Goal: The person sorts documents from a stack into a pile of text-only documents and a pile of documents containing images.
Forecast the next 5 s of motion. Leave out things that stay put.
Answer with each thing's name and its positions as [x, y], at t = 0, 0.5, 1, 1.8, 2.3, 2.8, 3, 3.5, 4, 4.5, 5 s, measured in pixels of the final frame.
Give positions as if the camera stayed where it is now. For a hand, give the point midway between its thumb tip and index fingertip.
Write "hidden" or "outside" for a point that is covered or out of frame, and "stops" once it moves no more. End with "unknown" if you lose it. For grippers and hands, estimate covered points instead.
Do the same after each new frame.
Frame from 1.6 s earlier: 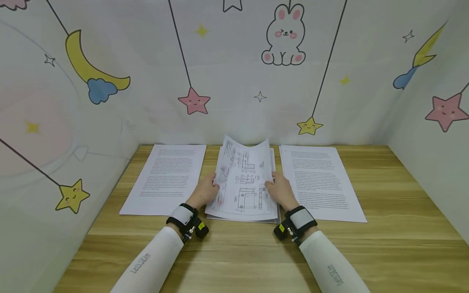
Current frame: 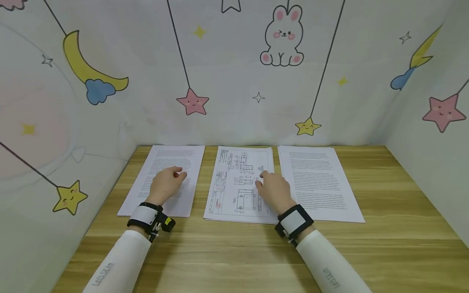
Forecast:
bunch of text pages: [164, 178] [164, 178] [164, 178] [164, 178] [164, 178] [167, 178] [169, 178] [173, 177] [174, 178] [173, 177] [171, 175]
left hand: [181, 171] [164, 172] [149, 181] [145, 184] [147, 184] [147, 183] [151, 184] [155, 187] [152, 182] [145, 177] [139, 177]
right hand: [255, 178] [239, 183] [210, 197] [183, 213] [179, 222] [179, 222] [179, 220] [181, 219] [185, 214] stops

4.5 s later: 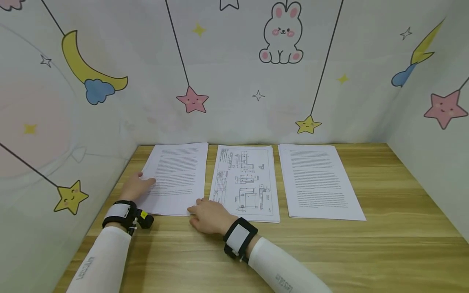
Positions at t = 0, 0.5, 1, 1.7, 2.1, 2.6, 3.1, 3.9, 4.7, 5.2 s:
bunch of text pages: [173, 177] [171, 174] [173, 165] [190, 159] [211, 157] [227, 162] [243, 165] [264, 168] [290, 170] [306, 173]
left hand: [145, 177] [139, 177] [141, 169] [158, 164] [179, 163] [197, 169] [216, 174] [236, 176] [259, 178] [274, 182]
right hand: [187, 214] [188, 211] [200, 191] [222, 162] [234, 157] [251, 161] [266, 162] [289, 163] [313, 162] [329, 164]

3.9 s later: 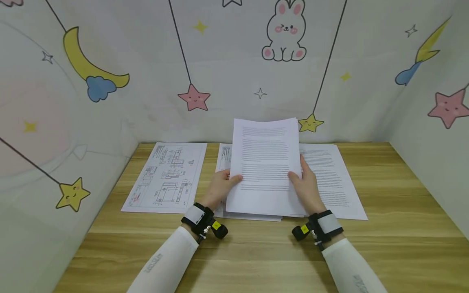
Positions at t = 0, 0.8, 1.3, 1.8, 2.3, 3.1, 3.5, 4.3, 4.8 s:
bunch of text pages: [266, 167] [292, 169] [308, 172] [318, 173] [319, 178] stops
left hand: [238, 174] [261, 177] [276, 181] [289, 187] [293, 195] [285, 197] [280, 184] [211, 160] [178, 162]
right hand: [291, 162] [315, 161] [331, 163] [339, 163] [340, 171] [339, 189] [331, 180] [276, 165] [251, 170]

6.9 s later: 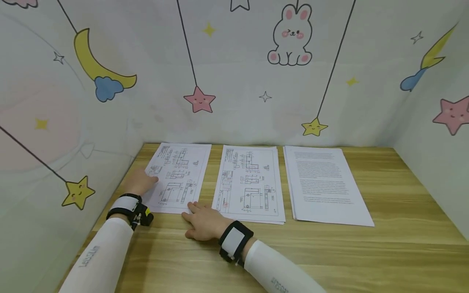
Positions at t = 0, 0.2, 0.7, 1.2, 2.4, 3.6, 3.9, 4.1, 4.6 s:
technical drawing sheets: [174, 177] [174, 176] [177, 166] [188, 159] [204, 162] [178, 148] [188, 146] [206, 152] [233, 154]
left hand: [150, 177] [148, 176] [145, 166] [154, 160] [155, 151] [155, 153] [166, 154] [182, 161] [211, 161]
right hand: [181, 223] [181, 222] [187, 205] [216, 167] [225, 169] [216, 169] [225, 161] [236, 158] [254, 160]

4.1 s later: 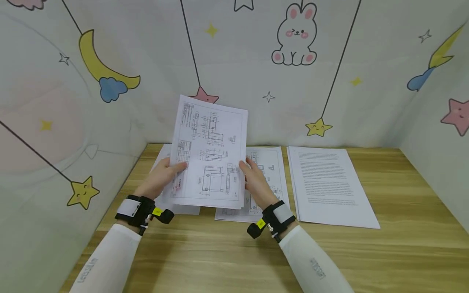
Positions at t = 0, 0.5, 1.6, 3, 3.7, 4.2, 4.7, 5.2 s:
technical drawing sheets: [210, 152] [237, 155] [254, 174] [254, 182] stops
single text page: [162, 161] [162, 161] [162, 161] [162, 161] [162, 161] [162, 161] [162, 161] [176, 182]
left hand: [185, 161] [214, 161] [230, 176] [214, 178] [174, 167] [147, 174] [147, 181] [153, 179]
right hand: [239, 159] [258, 161] [276, 172] [271, 185] [245, 182] [216, 191] [186, 214] [186, 223]

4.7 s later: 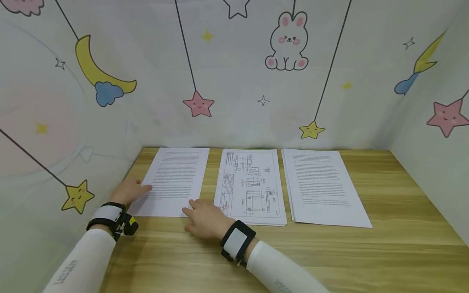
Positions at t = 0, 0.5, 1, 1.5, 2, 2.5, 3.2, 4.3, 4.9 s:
single text page: [171, 180] [173, 179] [177, 178] [178, 171] [194, 159] [221, 157] [251, 158] [293, 163] [315, 171]
left hand: [142, 184] [149, 182] [158, 181] [160, 172] [174, 160] [200, 159] [224, 168] [259, 177] [277, 186]
right hand: [182, 216] [182, 226] [183, 226] [186, 211] [223, 172] [239, 166] [270, 164] [316, 164] [336, 169]

